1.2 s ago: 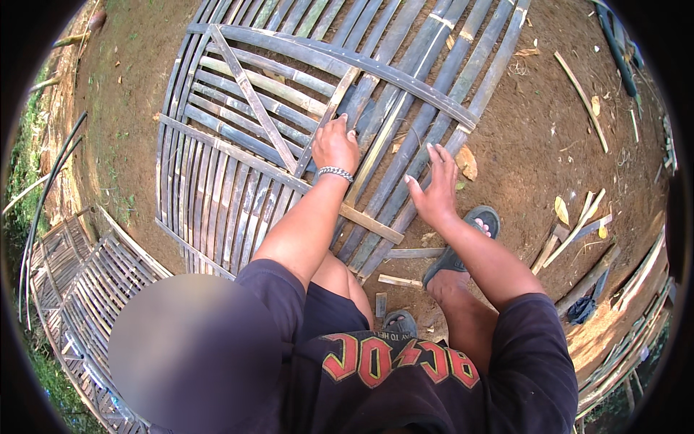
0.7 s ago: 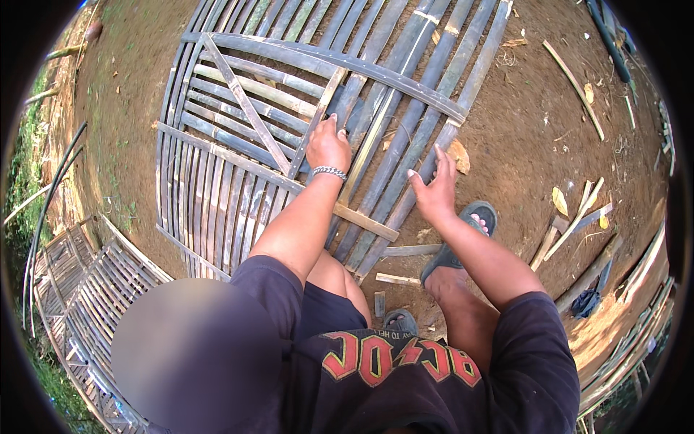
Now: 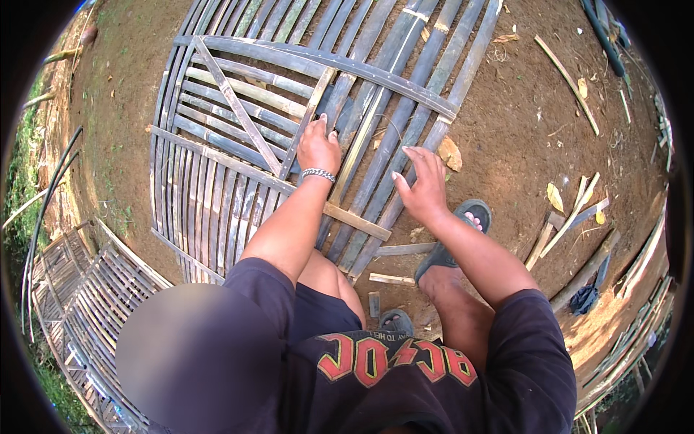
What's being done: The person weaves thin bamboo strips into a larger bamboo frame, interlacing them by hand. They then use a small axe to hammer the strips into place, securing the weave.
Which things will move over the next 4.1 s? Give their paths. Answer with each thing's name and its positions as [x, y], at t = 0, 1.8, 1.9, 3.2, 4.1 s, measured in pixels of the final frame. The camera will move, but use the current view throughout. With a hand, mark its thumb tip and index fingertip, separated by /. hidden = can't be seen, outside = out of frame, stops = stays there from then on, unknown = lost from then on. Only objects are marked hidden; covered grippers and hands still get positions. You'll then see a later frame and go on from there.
dark folded rubber piece: [343, 117] [361, 119] [361, 119] [353, 123] [350, 110]
left hand: [332, 134]/[322, 117] [353, 129]/[340, 136] [353, 130]/[339, 136] [352, 130]/[344, 136] [321, 133]/[312, 127]
right hand: [397, 175]/[407, 148] [364, 101]/[376, 98] [364, 101]/[376, 99] [353, 109]/[370, 107] [346, 117]/[362, 118]

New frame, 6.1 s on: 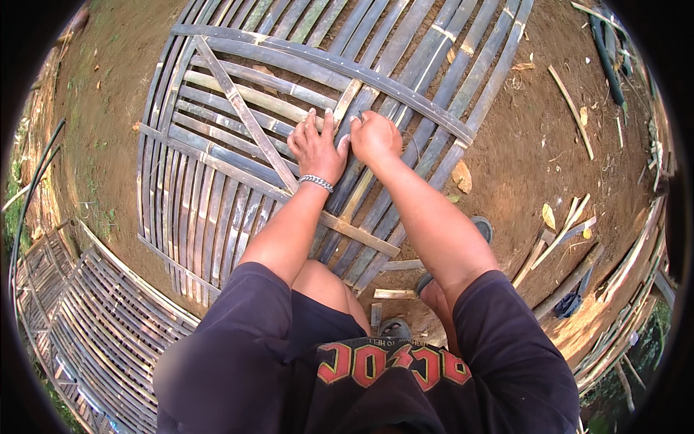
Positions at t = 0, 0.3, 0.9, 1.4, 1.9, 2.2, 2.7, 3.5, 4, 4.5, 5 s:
dark folded rubber piece: [356, 123] [360, 125] [368, 131] stops
left hand: [344, 139]/[328, 113] [338, 144]/[325, 118] [334, 144]/[317, 125] [336, 152]/[318, 128] [330, 146]/[311, 121] [336, 146]/[318, 116] [318, 134]/[305, 107] [320, 157]/[314, 161] [365, 195]/[359, 193] [370, 198]/[361, 196] [375, 205]/[369, 202]
right hand: [356, 121]/[362, 125] [342, 126]/[349, 129] [296, 168]/[318, 126] [288, 180]/[321, 126] [336, 194]/[343, 149] [405, 212]/[395, 194] [534, 320]/[535, 320] [539, 306]/[539, 306] stops

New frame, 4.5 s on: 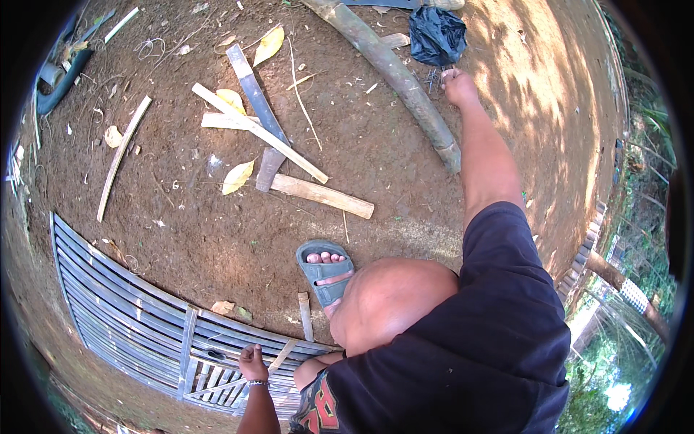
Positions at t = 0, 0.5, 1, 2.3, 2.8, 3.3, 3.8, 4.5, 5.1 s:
bunch of small metal nails: [442, 76] [432, 78] [429, 78] [246, 313] [228, 338] [226, 345] [244, 343] [264, 346] hidden
left hand: [257, 346]/[256, 349] [261, 343]/[260, 345] [260, 343]/[260, 344] [231, 306]/[240, 284] [216, 338]/[215, 320] [217, 348]/[215, 325] [237, 339]/[235, 326] [275, 340]/[274, 333] [261, 350]/[261, 345]
right hand: [439, 74]/[440, 76] [428, 78]/[434, 79] [427, 81]/[433, 85] [255, 307]/[247, 302] [226, 310]/[207, 304] [232, 332]/[222, 328] [242, 335]/[238, 329] [268, 340]/[268, 333] [341, 176]/[332, 154]

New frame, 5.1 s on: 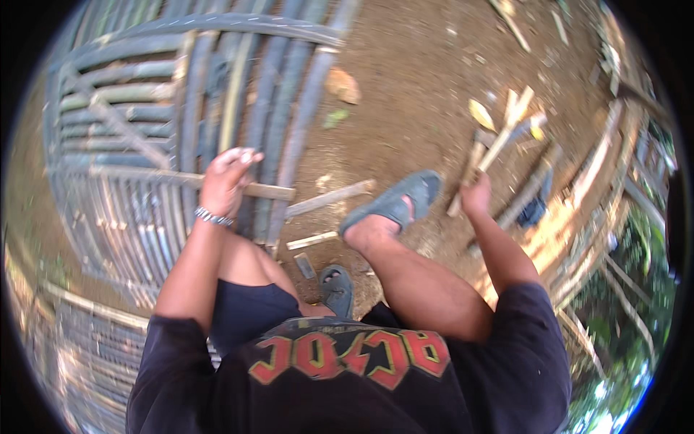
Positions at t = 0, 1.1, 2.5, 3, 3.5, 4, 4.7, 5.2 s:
small axe with wooden handle: [473, 165] [413, 107] [267, 139] [248, 136] [245, 144] [233, 163] [238, 177] [241, 184]
left hand: [248, 155]/[251, 152] [206, 48]/[200, 50] [191, 58]/[186, 59] [196, 50]/[191, 53] [179, 54]/[175, 61] [171, 55]/[173, 59] [172, 60]/[175, 68] [173, 62]/[175, 69]
right hand: [458, 183]/[470, 173] [397, 135]/[404, 124] [286, 176]/[281, 156] [265, 177]/[263, 153] [256, 187]/[259, 164] [246, 198]/[251, 173] [248, 205]/[255, 181] [252, 211]/[256, 185]

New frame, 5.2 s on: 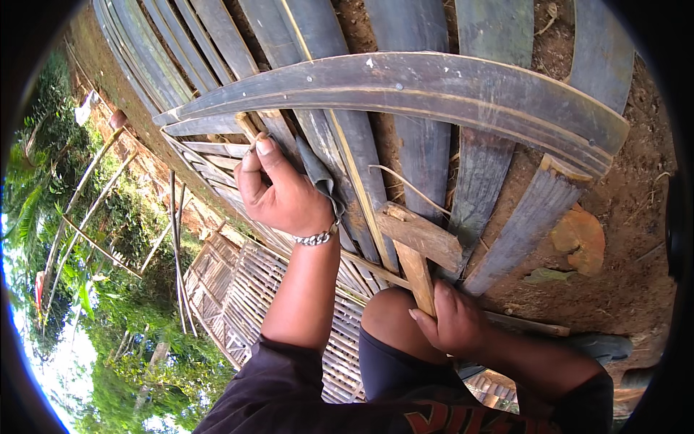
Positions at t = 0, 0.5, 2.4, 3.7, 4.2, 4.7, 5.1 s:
small axe with wooden handle: [415, 267] [412, 268] [376, 313] stops
left hand: [260, 144]/[273, 144] [257, 145]/[271, 145] [319, 112]/[306, 111] [319, 113]/[310, 121] [306, 112]/[303, 115] [298, 110]/[297, 108] [292, 111]/[295, 106]
right hand: [414, 317]/[430, 281] [413, 318]/[426, 282] [250, 130]/[258, 151] [252, 140]/[277, 161] [269, 182]/[330, 119] [409, 280]/[428, 207] [440, 297]/[455, 237]

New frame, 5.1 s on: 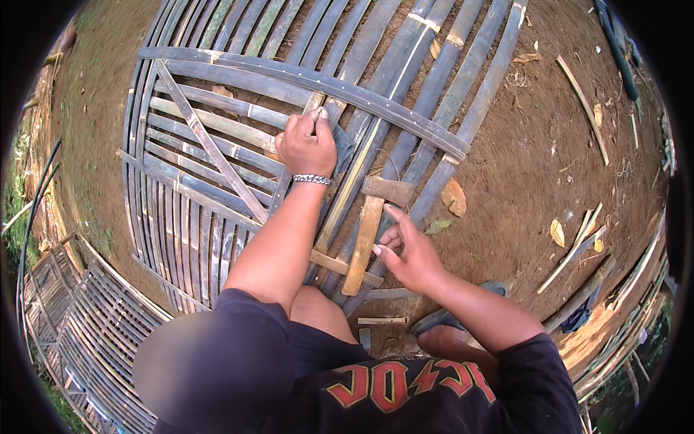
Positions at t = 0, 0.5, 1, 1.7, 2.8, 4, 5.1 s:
small axe with wooden handle: [370, 224] [370, 224] [370, 224] [370, 224] [350, 132] [350, 120] [375, 123]
left hand: [323, 113]/[319, 113] [322, 111]/[316, 112] [322, 109]/[317, 111] [330, 109]/[325, 109] [337, 110]/[336, 113] stops
right hand: [378, 250]/[389, 208] [373, 267]/[380, 227] [394, 282]/[398, 249] [358, 263]/[362, 228] [390, 171]/[387, 135] [394, 164]/[389, 128] [406, 173]/[407, 139]

